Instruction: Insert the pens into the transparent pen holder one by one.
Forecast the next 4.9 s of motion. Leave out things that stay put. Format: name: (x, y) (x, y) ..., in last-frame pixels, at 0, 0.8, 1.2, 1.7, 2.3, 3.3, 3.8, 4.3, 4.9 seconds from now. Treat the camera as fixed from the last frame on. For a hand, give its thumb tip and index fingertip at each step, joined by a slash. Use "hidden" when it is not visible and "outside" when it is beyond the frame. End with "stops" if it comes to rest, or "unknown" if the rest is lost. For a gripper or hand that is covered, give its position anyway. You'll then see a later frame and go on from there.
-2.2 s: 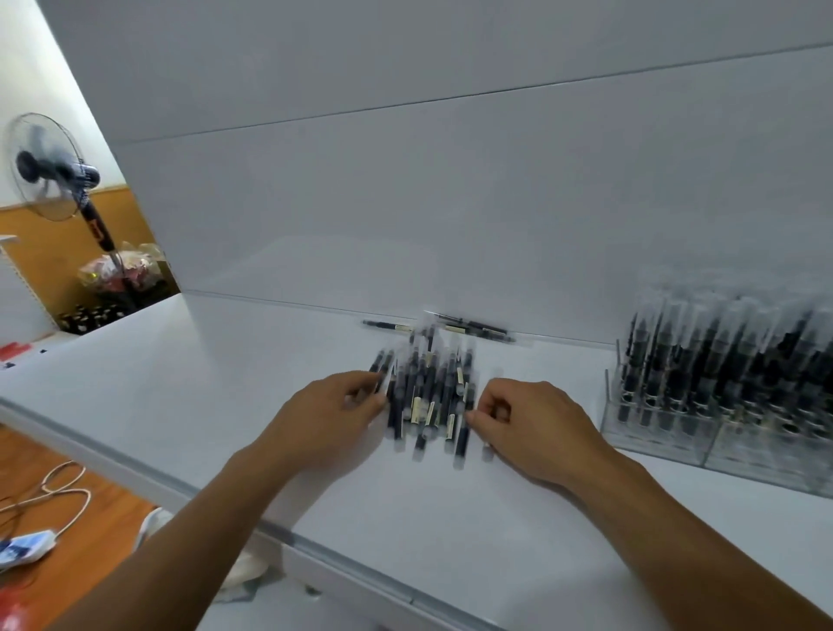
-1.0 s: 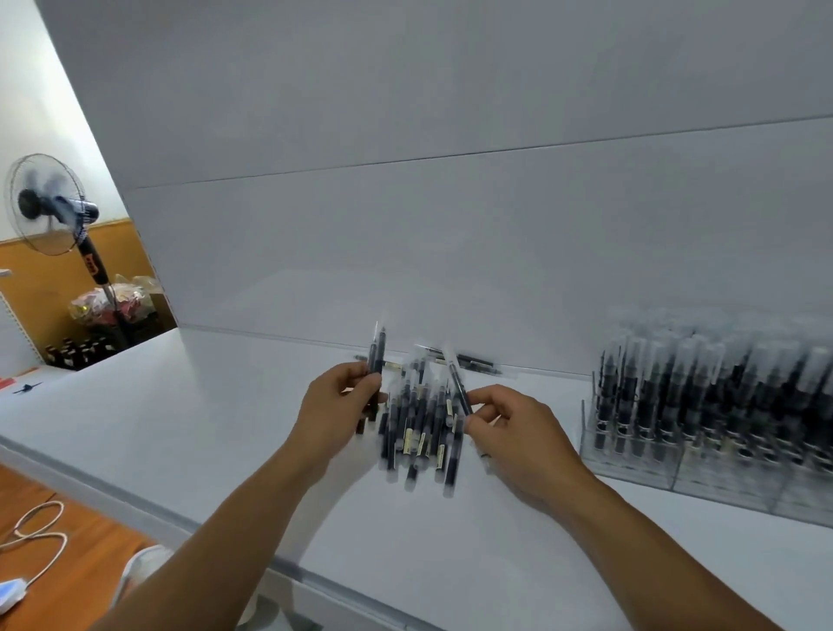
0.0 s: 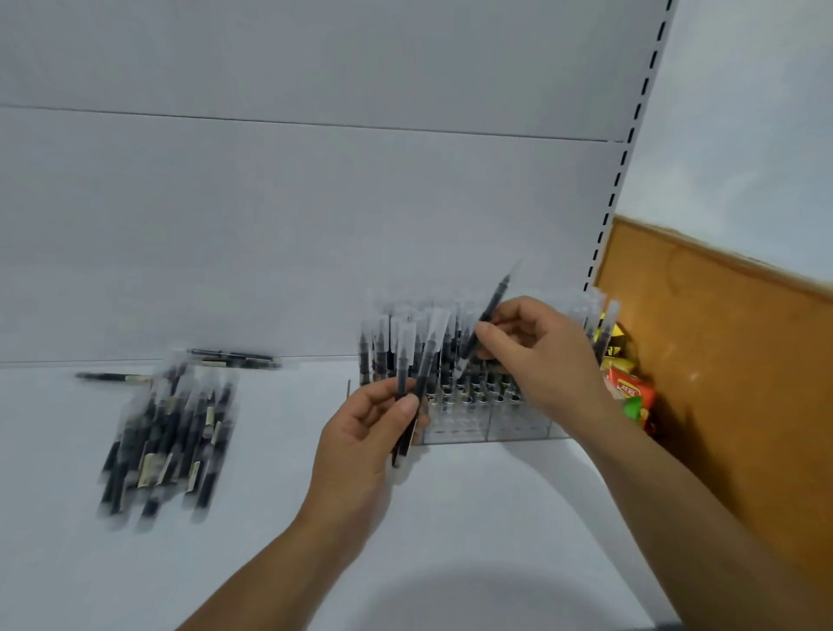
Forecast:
black pen with clear cap: (487, 319) (457, 363) hidden hidden hidden hidden hidden hidden hidden
black pen with clear cap: (423, 377) (429, 382) (438, 381) (495, 330) (469, 365) hidden hidden hidden hidden
black pen with clear cap: (401, 388) (406, 392) (414, 396) (412, 396) (417, 394) (497, 339) (488, 367) hidden hidden
left hand: (410, 404)/(414, 385) (416, 405)/(419, 386) (423, 407)/(426, 388) (420, 408)/(423, 391) (421, 409)/(424, 391) (437, 453)/(431, 406) (432, 451)/(431, 403) (267, 400)/(274, 371) (143, 435)/(113, 445)
right hand: (477, 325)/(483, 326) (438, 377)/(454, 385) (433, 380)/(437, 392) (495, 314)/(499, 328) (465, 371)/(475, 385) (503, 303)/(510, 315) (479, 354)/(496, 370) (319, 458)/(324, 469) (200, 476)/(223, 483)

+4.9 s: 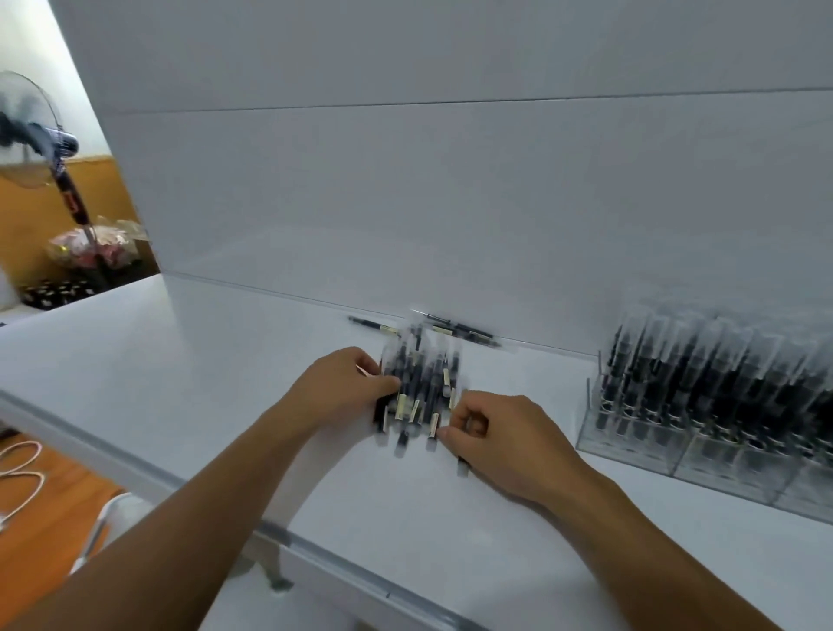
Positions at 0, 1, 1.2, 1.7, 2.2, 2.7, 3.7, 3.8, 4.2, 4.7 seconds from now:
black pen with clear cap: (463, 429) (459, 395) (460, 391) (524, 361) outside outside hidden hidden hidden hidden
black pen with clear cap: hidden (367, 397) (362, 397) (460, 331) (733, 408) (771, 440) (773, 451) (778, 451) outside outside
black pen with clear cap: hidden hidden hidden (463, 374) (719, 438) (742, 445) stops
left hand: (399, 377)/(377, 378) (384, 372)/(368, 387) (373, 372)/(363, 387) (461, 341)/(466, 346) (742, 437)/(760, 419) (756, 506)/(766, 499) (758, 513)/(755, 510) (756, 511)/(754, 510) (768, 513)/(756, 501) (767, 515)/(753, 500)
right hand: (441, 426)/(460, 440) (462, 410)/(459, 401) (461, 411)/(460, 404) (515, 373)/(522, 365) outside outside (790, 470)/(786, 461) (781, 465)/(787, 467) outside outside

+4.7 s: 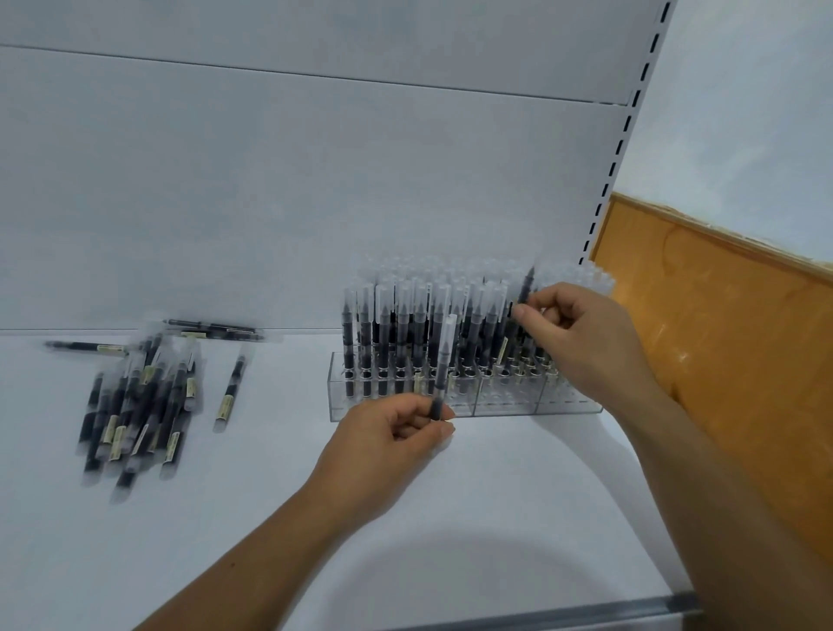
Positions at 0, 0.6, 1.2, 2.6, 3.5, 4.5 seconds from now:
black pen with clear cap: (441, 377) (446, 378) (568, 297) hidden hidden hidden
black pen with clear cap: hidden hidden hidden hidden (215, 405) (208, 351)
black pen with clear cap: hidden hidden hidden hidden (90, 425) (90, 353)
black pen with clear cap: hidden hidden hidden hidden (72, 447) (95, 421)
left hand: (454, 428)/(453, 418) (454, 426)/(459, 417) (440, 423)/(429, 373) (281, 367)/(288, 344) (114, 404)/(78, 425) (101, 345)/(135, 365)
right hand: (515, 305)/(524, 316) (444, 391)/(447, 383) (563, 287)/(566, 300) (301, 421)/(301, 414) (192, 419)/(201, 419) (201, 384)/(211, 362)

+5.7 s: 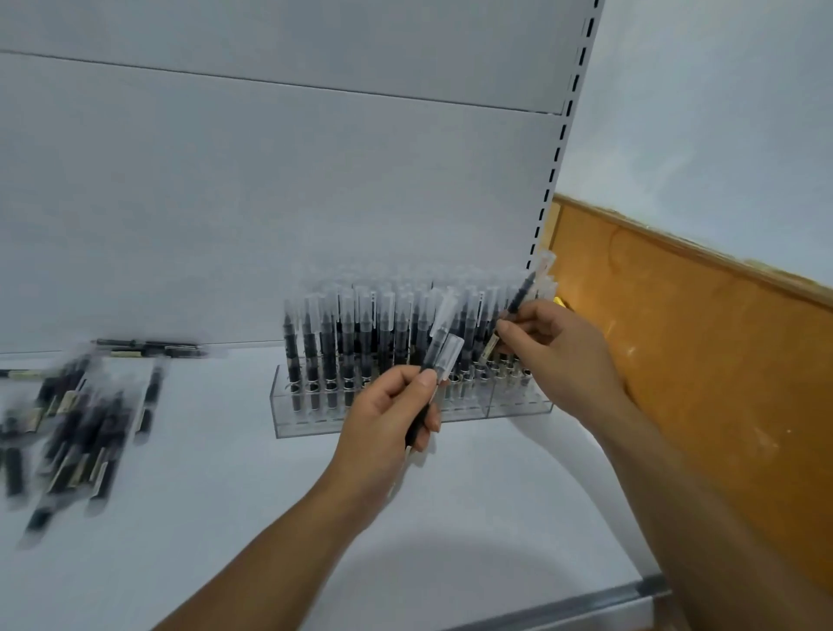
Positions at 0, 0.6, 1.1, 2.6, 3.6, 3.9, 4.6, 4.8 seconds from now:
black pen with clear cap: (513, 312) (486, 341) hidden hidden hidden hidden hidden hidden
black pen with clear cap: (433, 351) (435, 351) (437, 352) (497, 344) hidden hidden hidden hidden
black pen with clear cap: (429, 390) (431, 390) (432, 391) (442, 366) (538, 308) (523, 339) hidden hidden
left hand: (431, 374)/(444, 397) (433, 376)/(444, 394) (434, 376)/(445, 394) (439, 379)/(456, 396) (437, 427)/(435, 381) (435, 426)/(435, 381) (231, 386)/(237, 353) (39, 420)/(46, 399)
right hand: (498, 322)/(501, 325) (474, 342)/(495, 356) (466, 360)/(464, 375) (489, 345)/(494, 360) (538, 280)/(538, 286) (509, 325)/(520, 338) (282, 446)/(284, 442) (123, 453)/(121, 444)

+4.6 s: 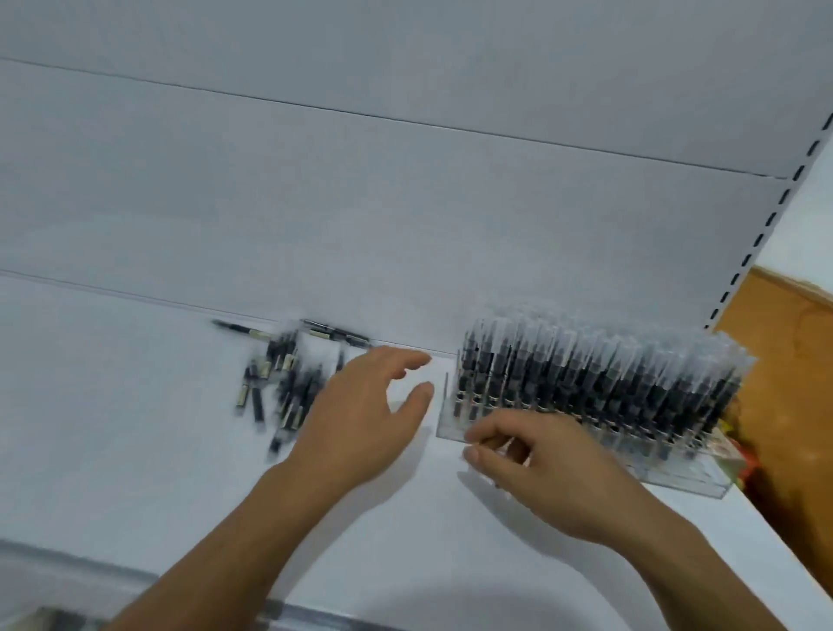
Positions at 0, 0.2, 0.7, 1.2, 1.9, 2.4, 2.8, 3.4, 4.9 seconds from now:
black pen with clear cap: (340, 363) (340, 363) (339, 372) (340, 385) (348, 387) (356, 342) (526, 379) (773, 386) hidden
black pen with clear cap: (241, 329) (241, 329) (249, 330) (219, 319) (250, 360) (250, 353) (420, 383) (568, 423) (575, 436)
black pen with clear cap: (258, 401) (258, 401) (258, 401) (258, 401) (250, 400) (254, 375) (442, 392) (606, 425) (625, 429)
left hand: (429, 382)/(433, 356) (289, 372)/(291, 357) (235, 333)/(256, 312) (223, 319)/(221, 324) (258, 365)/(238, 379) (272, 334)/(292, 338) (451, 358)/(471, 362) (617, 414)/(622, 407) (638, 433)/(629, 425)
right hand: (463, 445)/(461, 442) (342, 413)/(336, 406) (332, 388)/(334, 399) (341, 393)/(338, 381) (341, 395)/(331, 391) (354, 366)/(356, 357) (522, 401)/(527, 395) (755, 392)/(762, 387) (645, 407)/(631, 419)

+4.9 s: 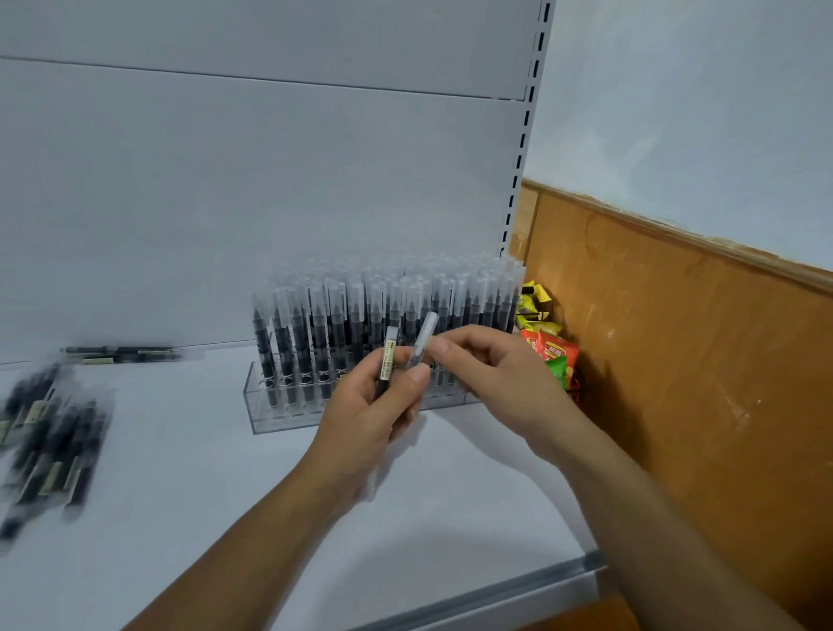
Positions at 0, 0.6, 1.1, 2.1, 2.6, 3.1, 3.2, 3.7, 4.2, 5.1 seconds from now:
black pen with clear cap: (383, 388) (387, 393) (391, 386) (277, 332) (286, 311) (255, 315) (258, 326) (255, 363) hidden hidden
black pen with clear cap: (411, 368) (530, 286) (516, 325) hidden hidden hidden hidden hidden hidden hidden
black pen with clear cap: hidden hidden hidden hidden hidden hidden hidden hidden (66, 477) (97, 441)
left hand: (424, 368)/(425, 361) (426, 373)/(438, 376) (411, 355)/(441, 377) (227, 313)/(286, 331) (276, 397)/(248, 354) (275, 397)/(255, 363) (276, 397)/(255, 364) (250, 408)/(232, 353) (5, 421)/(13, 388) outside
right hand: (430, 341)/(423, 355) (557, 247)/(551, 257) (522, 282)/(529, 289) (347, 334)/(337, 325) (300, 259)/(301, 266) (243, 254)/(252, 262) (246, 275)/(256, 281) (244, 345)/(267, 354) (43, 468)/(51, 457) (93, 449)/(97, 437)

